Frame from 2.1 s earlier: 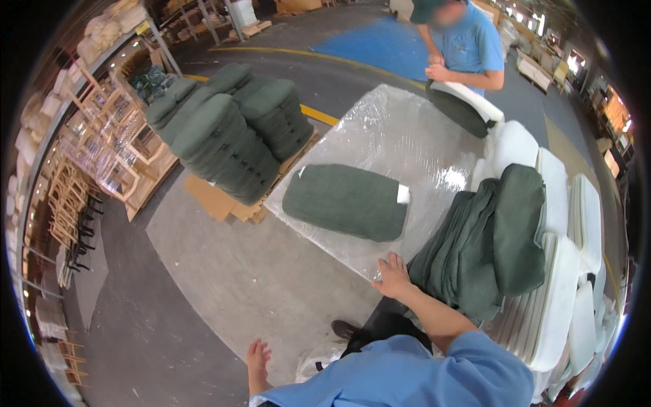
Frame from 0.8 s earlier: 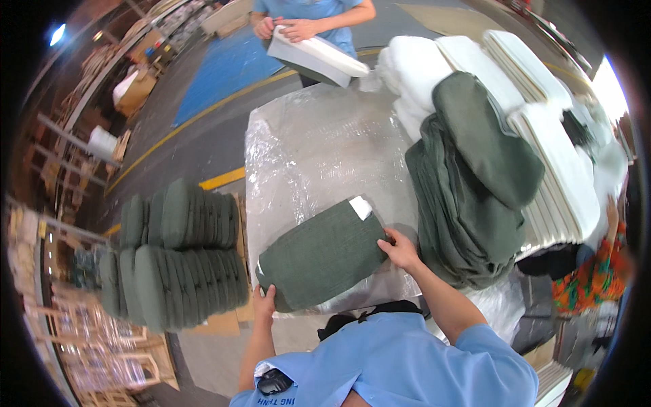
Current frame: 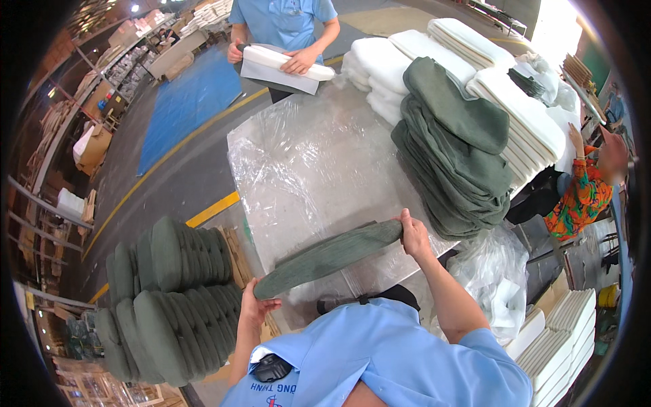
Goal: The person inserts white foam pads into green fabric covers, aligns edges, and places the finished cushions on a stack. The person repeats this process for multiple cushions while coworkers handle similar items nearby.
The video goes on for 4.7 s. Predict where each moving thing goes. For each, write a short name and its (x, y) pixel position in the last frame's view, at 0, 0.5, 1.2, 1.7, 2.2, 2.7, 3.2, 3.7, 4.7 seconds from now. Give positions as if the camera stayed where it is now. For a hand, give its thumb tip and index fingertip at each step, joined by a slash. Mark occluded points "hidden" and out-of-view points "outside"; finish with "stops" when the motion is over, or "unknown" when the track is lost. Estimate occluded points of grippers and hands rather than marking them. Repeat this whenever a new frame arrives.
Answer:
green fabric-covered foam cushion: (329, 256) (322, 237) (324, 253) (358, 260) (367, 268) (341, 286) (338, 300) (338, 298) (331, 292)
left hand: (254, 278)/(270, 279) (251, 258)/(268, 256) (254, 276)/(274, 273) (256, 222)/(270, 233) (262, 229)/(290, 237) (258, 230)/(277, 238) (312, 297)/(343, 274) (375, 325)/(388, 328) (363, 318)/(364, 309)
right hand: (402, 208)/(394, 223) (399, 186)/(390, 203) (402, 197)/(391, 215) (445, 263)/(423, 264) (453, 270)/(435, 271) (427, 316)/(410, 309) (391, 338)/(391, 331) (355, 306)/(359, 303) (360, 317)/(358, 310)

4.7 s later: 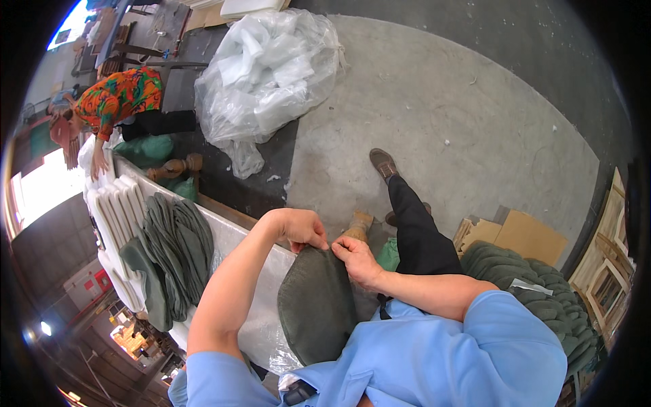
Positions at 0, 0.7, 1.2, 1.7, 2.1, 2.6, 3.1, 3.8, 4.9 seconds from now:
green fabric-covered foam cushion: (316, 308) (321, 302) (318, 303) (323, 303) (339, 292) (345, 287) (359, 286) (371, 281) (372, 283)
left hand: (325, 248)/(318, 251) (325, 230)/(327, 231) (323, 241)/(324, 244) (331, 244)/(328, 246) (346, 238)/(338, 239) (355, 222)/(347, 228) (344, 223)/(344, 232) (340, 210)/(342, 219) (336, 230)/(337, 236)
right hand: (331, 243)/(327, 250) (337, 239)/(336, 246) (339, 248)/(339, 251) (343, 242)/(342, 246) (351, 234)/(351, 243) (353, 212)/(341, 227) (346, 213)/(344, 230) (349, 199)/(343, 220) (344, 221)/(347, 227)

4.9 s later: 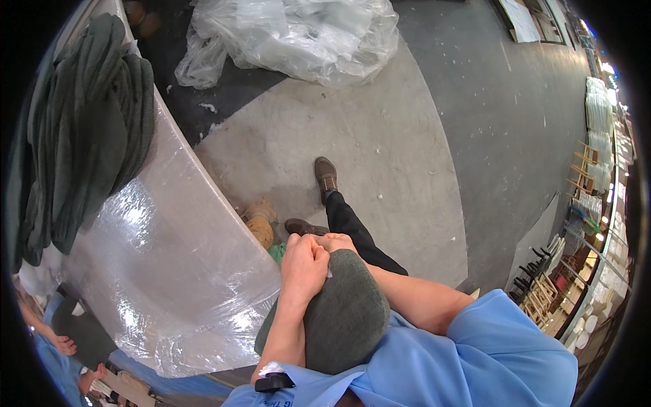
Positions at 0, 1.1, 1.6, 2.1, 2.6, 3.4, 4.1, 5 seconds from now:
green fabric-covered foam cushion: (336, 317) (323, 316) (319, 306) (326, 293) (306, 311) (227, 348) (279, 334) (250, 370)
left hand: (319, 248)/(313, 253) (315, 245)/(315, 261) (307, 239)/(303, 255) (301, 217)/(300, 223) (274, 373)/(273, 356) outside outside/(247, 404) outside/(153, 395)
right hand: (310, 234)/(315, 244) (310, 234)/(312, 238) (344, 219)/(335, 217) (354, 211)/(325, 231) (333, 203)/(321, 218) (353, 209)/(299, 206) (388, 203)/(325, 194) (406, 229)/(388, 267)

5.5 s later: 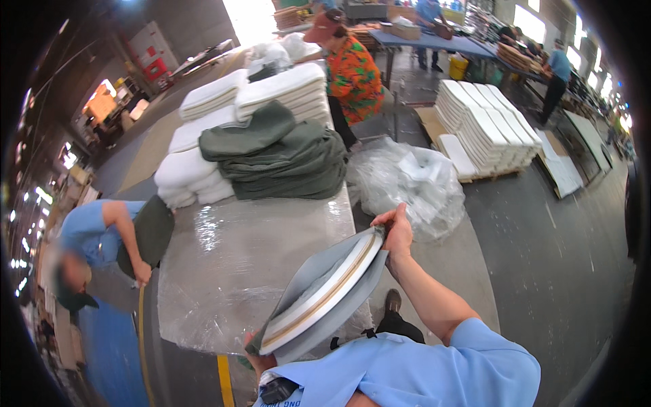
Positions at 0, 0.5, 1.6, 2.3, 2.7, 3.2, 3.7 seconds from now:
green fabric-covered foam cushion: (320, 296) (327, 276) (334, 272) (326, 274) (331, 274) (329, 269) (309, 246)
left hand: (241, 333)/(256, 326) (341, 333)/(315, 308) (287, 204)/(294, 201) (310, 185)/(323, 190) (320, 254)/(337, 258) (324, 251)/(337, 255) (295, 196)/(310, 215)
right hand: (403, 201)/(382, 218) (316, 190)/(302, 198) (295, 211)/(295, 214) (300, 224)/(301, 226) (305, 218)/(309, 224) (304, 217)/(305, 223) (301, 223)/(303, 229)

